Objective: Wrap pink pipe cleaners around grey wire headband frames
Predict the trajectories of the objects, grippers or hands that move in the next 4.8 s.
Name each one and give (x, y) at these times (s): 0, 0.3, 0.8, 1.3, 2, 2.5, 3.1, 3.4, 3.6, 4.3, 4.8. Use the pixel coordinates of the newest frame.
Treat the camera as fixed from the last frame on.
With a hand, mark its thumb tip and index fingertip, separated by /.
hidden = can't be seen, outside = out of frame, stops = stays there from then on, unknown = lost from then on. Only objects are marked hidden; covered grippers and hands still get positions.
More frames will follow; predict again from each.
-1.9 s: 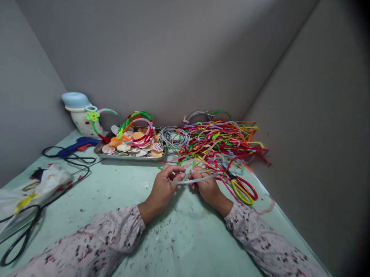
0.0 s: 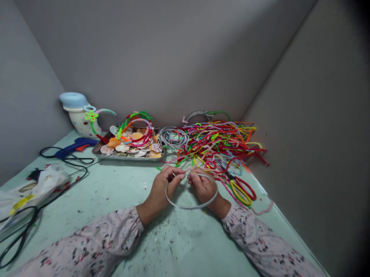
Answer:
grey wire headband frame: (192, 208) (192, 210) (192, 213) (191, 205) (201, 180) (188, 177) (183, 198) (181, 201) (188, 181) (189, 166) (190, 166)
pink pipe cleaner: (224, 184) (224, 184) (225, 184) (224, 184) (195, 194) (192, 216) (195, 220) (192, 220) (196, 215) (214, 194) (211, 192)
left hand: (184, 175)/(185, 174) (183, 174)/(185, 175) (184, 175)/(185, 176) (182, 173)/(182, 175) (182, 171)/(184, 169) (183, 172)/(178, 181) (182, 171)/(175, 183) (183, 172)/(175, 183) (183, 171)/(181, 180) (182, 174)/(182, 182) (184, 175)/(180, 185)
right hand: (192, 173)/(190, 181) (192, 173)/(190, 182) (192, 174)/(190, 183) (189, 174)/(187, 177) (191, 167)/(189, 174) (187, 175)/(188, 185) (186, 177)/(187, 186) (186, 177)/(187, 186) (188, 173)/(189, 183) stops

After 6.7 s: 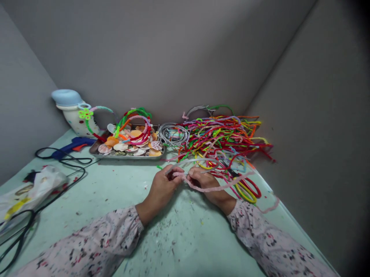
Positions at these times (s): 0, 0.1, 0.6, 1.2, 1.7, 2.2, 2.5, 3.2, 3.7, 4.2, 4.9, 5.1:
grey wire headband frame: (197, 159) (197, 158) (197, 159) (196, 164) (195, 173) (193, 177) (192, 181) (192, 188) (191, 176) (192, 176) (183, 164) (183, 162)
pink pipe cleaner: (214, 189) (214, 188) (216, 194) (214, 184) (213, 177) (218, 177) (220, 180) (215, 176) (217, 175) (212, 179) stops
left hand: (184, 177)/(183, 173) (184, 176)/(183, 173) (186, 178)/(184, 173) (186, 178)/(186, 175) (187, 178)/(184, 176) (185, 178)/(184, 176) (186, 180)/(183, 177) (186, 176)/(183, 177) (185, 175)/(183, 178) (183, 176)/(181, 179) stops
right hand: (190, 174)/(190, 184) (191, 172)/(191, 182) (191, 172)/(191, 180) (190, 172)/(192, 181) (189, 177)/(192, 186) (189, 175)/(188, 183) (189, 174)/(189, 185) (188, 175)/(186, 181) (188, 174)/(186, 178) (187, 174)/(187, 180) (186, 175)/(184, 170) (186, 176)/(184, 168)

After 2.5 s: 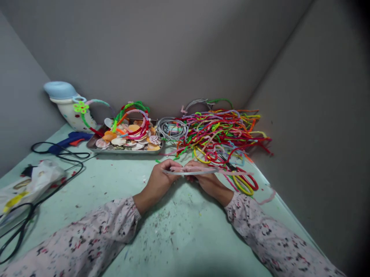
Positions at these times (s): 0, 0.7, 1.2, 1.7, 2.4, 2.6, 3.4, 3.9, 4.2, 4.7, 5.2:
grey wire headband frame: (191, 173) (191, 180) (190, 169) (191, 169) (182, 156) (182, 155) (185, 159) (184, 159) (187, 167) (184, 187) (183, 194)
pink pipe cleaner: (219, 172) (213, 168) (216, 167) (211, 171) (211, 171) (210, 169) (200, 153) (199, 152) (196, 147) (197, 151) (204, 155)
left hand: (185, 172)/(182, 170) (185, 169)/(182, 170) (183, 167)/(181, 171) (182, 168)/(180, 172) (180, 165)/(178, 172) (181, 166)/(178, 173) (183, 166)/(181, 174) (180, 164)/(176, 174) (183, 167)/(180, 171) (181, 163)/(177, 173) (180, 166)/(176, 174)
right hand: (187, 167)/(188, 177) (186, 168)/(185, 173) (187, 166)/(185, 171) (186, 166)/(185, 173) (185, 168)/(183, 163) (185, 168)/(183, 161) (192, 165)/(191, 147) (189, 164)/(188, 171) (190, 164)/(189, 175) stops

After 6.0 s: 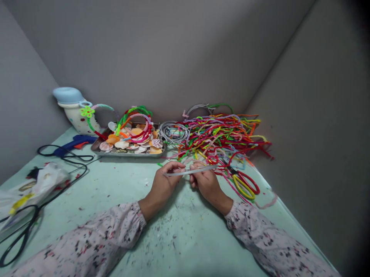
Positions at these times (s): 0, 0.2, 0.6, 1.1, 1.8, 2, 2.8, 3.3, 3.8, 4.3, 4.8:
grey wire headband frame: (191, 172) (191, 174) (191, 176) (191, 180) (191, 180) (191, 180) (190, 165) (189, 167) (189, 164) stops
pink pipe cleaner: (217, 169) (221, 173) (223, 174) (223, 174) (222, 175) (222, 174) (190, 179) (211, 199) (210, 199) (213, 196) (213, 196)
left hand: (185, 171)/(184, 168) (187, 171)/(185, 168) (187, 170)/(187, 166) (186, 169)/(186, 166) (187, 169)/(186, 167) (186, 168)/(186, 166) (184, 167)/(183, 168) (183, 169)/(183, 171) (184, 169)/(181, 176) stops

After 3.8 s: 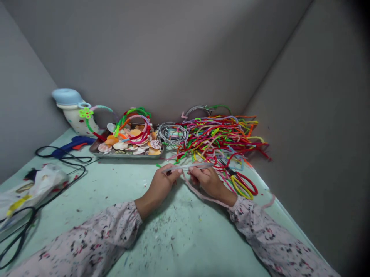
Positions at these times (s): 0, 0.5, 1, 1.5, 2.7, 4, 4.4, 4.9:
grey wire headband frame: (187, 165) (187, 164) (187, 164) (186, 165) (191, 168) (193, 149) (193, 155) (193, 155)
pink pipe cleaner: (208, 199) (211, 197) (211, 197) (212, 199) (210, 194) (210, 183) stops
left hand: (183, 169)/(179, 176) (183, 170)/(181, 177) (183, 171)/(180, 178) (180, 169)/(178, 180) (182, 170)/(178, 181) (179, 168)/(181, 167) (179, 166)/(179, 171) (178, 166)/(179, 172)
right hand: (191, 167)/(194, 181) (189, 168)/(192, 181) (190, 169)/(193, 182) (190, 168)/(194, 180) (191, 170)/(193, 179) (193, 166)/(195, 171) stops

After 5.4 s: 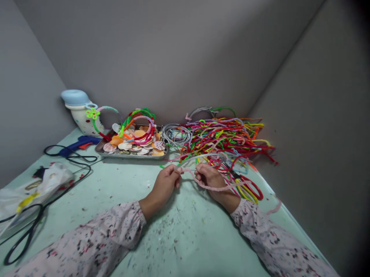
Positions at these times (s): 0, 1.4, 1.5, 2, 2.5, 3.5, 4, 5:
grey wire headband frame: (198, 156) (191, 163) (191, 163) (190, 165) (190, 162) (192, 161) (190, 158) (196, 167)
pink pipe cleaner: (214, 189) (211, 196) (211, 196) (211, 199) (211, 195) (211, 194) (212, 194) (213, 199)
right hand: (198, 168)/(198, 174) (196, 169)/(196, 175) (196, 170)/(196, 176) (196, 169)/(195, 177) (196, 169)/(195, 175) (196, 171)/(195, 174) (196, 170)/(196, 174) (193, 173)/(194, 180)

